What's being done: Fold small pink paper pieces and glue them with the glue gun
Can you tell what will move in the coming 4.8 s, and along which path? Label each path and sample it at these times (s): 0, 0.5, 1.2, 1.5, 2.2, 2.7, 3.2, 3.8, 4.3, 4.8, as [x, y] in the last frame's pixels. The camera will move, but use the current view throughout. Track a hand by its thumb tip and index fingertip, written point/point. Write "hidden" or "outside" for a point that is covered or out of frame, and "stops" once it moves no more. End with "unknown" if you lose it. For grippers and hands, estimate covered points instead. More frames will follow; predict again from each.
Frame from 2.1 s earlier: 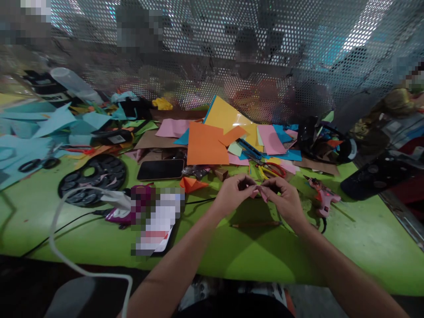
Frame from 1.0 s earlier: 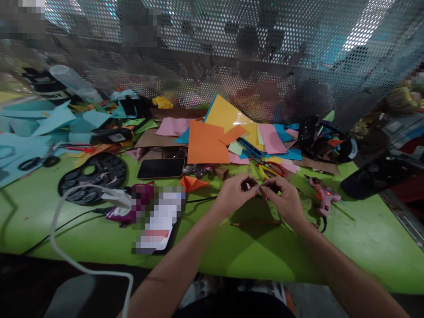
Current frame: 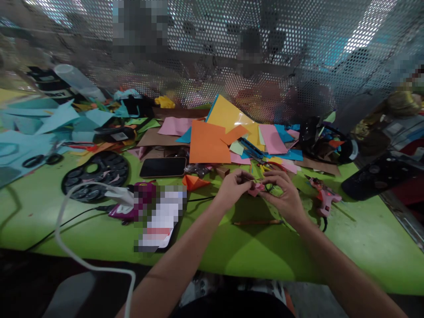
left hand: [253, 184]/[252, 180] [265, 185]/[264, 183] [260, 186]/[262, 184] [261, 187]/[263, 185] [264, 184]/[262, 181] [263, 184]/[261, 180] [264, 184]/[262, 180] [263, 184]/[262, 180] [266, 185]/[264, 180] [264, 185]/[262, 184]
right hand: [261, 190]/[262, 186] [265, 184]/[266, 182] [267, 182]/[270, 182] [270, 183]/[270, 184] [268, 184]/[269, 183] [269, 185]/[270, 184] [268, 184]/[268, 183] [266, 185]/[267, 183] [267, 184]/[267, 184] [264, 185]/[266, 179]

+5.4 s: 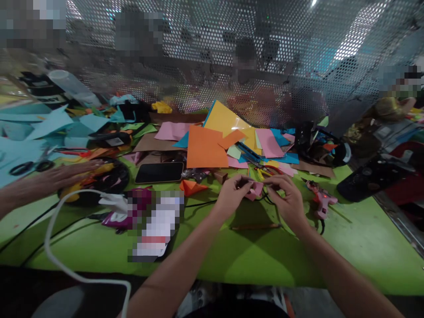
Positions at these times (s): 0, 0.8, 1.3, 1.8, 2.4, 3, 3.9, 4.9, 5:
small folded pink paper piece: [258, 187] [260, 191] [261, 194] [261, 192] [260, 194] [252, 207] stops
small brown cardboard piece: [221, 176] [221, 176] [221, 176] [221, 176] [222, 178] [222, 179] [231, 171] hidden hidden
left hand: [253, 183]/[254, 183] [258, 186]/[257, 187] [259, 190]/[261, 192] [257, 186]/[256, 187] [240, 173]/[242, 174] [214, 180]/[222, 172] [246, 179]/[238, 167] [249, 192]/[249, 186] [247, 193]/[250, 186]
right hand: [269, 187]/[263, 185] [263, 188]/[263, 190] [263, 191]/[263, 194] [265, 188]/[265, 190] [264, 188]/[264, 191] [255, 202]/[250, 200] [259, 198]/[253, 198] [219, 170]/[210, 162] [217, 166]/[208, 160]

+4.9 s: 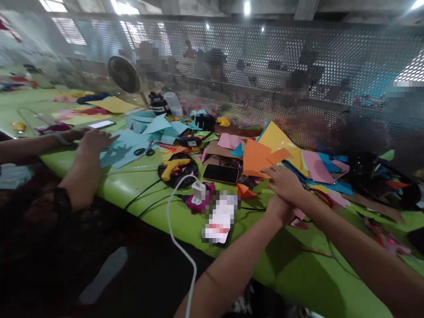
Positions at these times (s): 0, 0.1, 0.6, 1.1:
orange paper sheet: [258, 158] [258, 158] [275, 128] [248, 153]
right hand: [271, 180]/[262, 171] [268, 176]/[259, 170] [298, 134]/[295, 129] [263, 171]/[255, 161]

